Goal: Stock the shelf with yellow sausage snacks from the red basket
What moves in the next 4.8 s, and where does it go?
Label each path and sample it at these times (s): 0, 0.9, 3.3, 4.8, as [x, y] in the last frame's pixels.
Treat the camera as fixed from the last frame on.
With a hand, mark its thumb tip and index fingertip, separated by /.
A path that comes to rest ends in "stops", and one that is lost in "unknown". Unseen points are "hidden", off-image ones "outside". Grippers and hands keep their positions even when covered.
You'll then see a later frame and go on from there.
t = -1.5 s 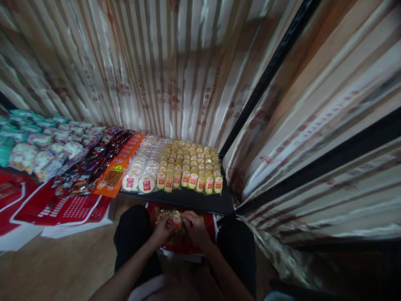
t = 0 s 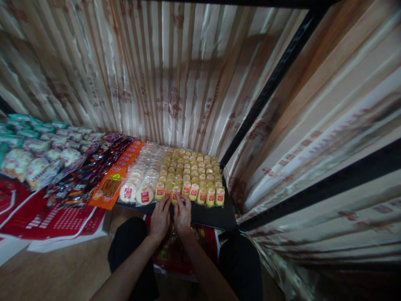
yellow sausage snack packet: hidden hidden [173, 234] [185, 196]
left hand: [166, 210]/[172, 200] [164, 207]/[163, 193] unknown
right hand: [178, 204]/[175, 193] [178, 204]/[177, 195] [179, 235]/[175, 233] [190, 200]/[190, 192]

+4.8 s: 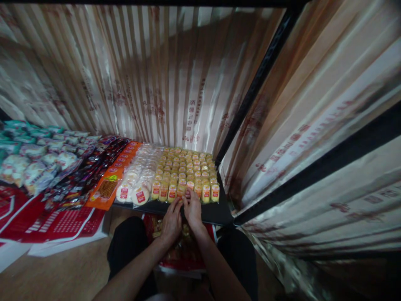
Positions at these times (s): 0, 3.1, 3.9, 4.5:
yellow sausage snack packet: hidden hidden [187, 223] [191, 201]
left hand: [176, 215]/[183, 202] [173, 248]/[177, 233] [185, 228]/[184, 221] [187, 216]/[188, 202]

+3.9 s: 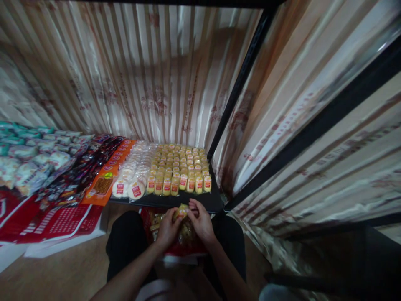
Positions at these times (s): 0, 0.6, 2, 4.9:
yellow sausage snack packet: [182, 212] [185, 192] [183, 187] [183, 187]
left hand: [180, 217]/[180, 211] [182, 205]/[182, 193] [181, 202]/[182, 191] unknown
right hand: [187, 210]/[188, 201] [189, 196]/[189, 192] [187, 194]/[186, 190] [182, 231]/[179, 226]

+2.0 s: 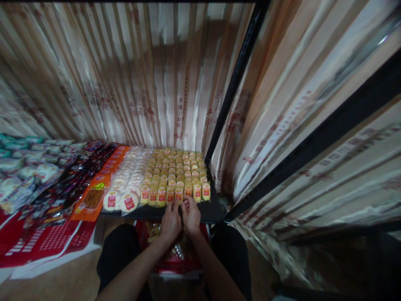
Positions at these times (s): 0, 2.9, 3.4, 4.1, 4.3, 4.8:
yellow sausage snack packet: hidden [174, 237] [190, 215] [187, 196] stops
right hand: [184, 203]/[183, 199] [179, 245]/[176, 239] [190, 230]/[190, 227] [192, 204]/[193, 199] [192, 205]/[194, 199] [190, 204]/[189, 200]

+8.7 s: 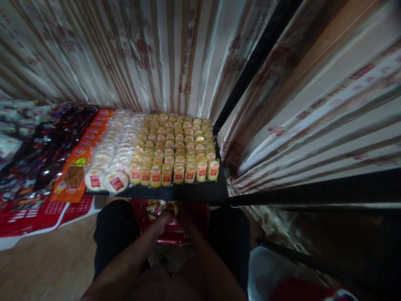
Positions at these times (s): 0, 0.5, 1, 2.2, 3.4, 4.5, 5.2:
yellow sausage snack packet: hidden [177, 207] [183, 217] [202, 178] [200, 176] [202, 170] [202, 170]
left hand: [174, 216]/[177, 211] [176, 215]/[176, 204] [186, 223]/[182, 214] [197, 204]/[204, 190] [198, 196]/[202, 186] [205, 191]/[206, 183] [201, 192]/[207, 183]

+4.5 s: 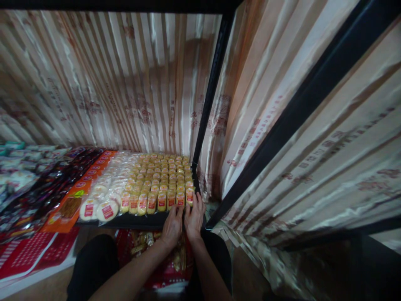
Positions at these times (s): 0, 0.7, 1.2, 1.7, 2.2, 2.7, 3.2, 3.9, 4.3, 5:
left hand: [183, 214]/[185, 208] [181, 217]/[185, 208] [183, 216]/[188, 206] [180, 217]/[188, 203] stops
right hand: [190, 204]/[192, 192] [189, 204]/[191, 193] [188, 178]/[188, 173] [183, 165]/[180, 169] [184, 161]/[183, 165] [182, 163]/[181, 167] [172, 160]/[172, 164] [175, 163]/[173, 171] [169, 165]/[170, 175] [169, 164]/[168, 174]

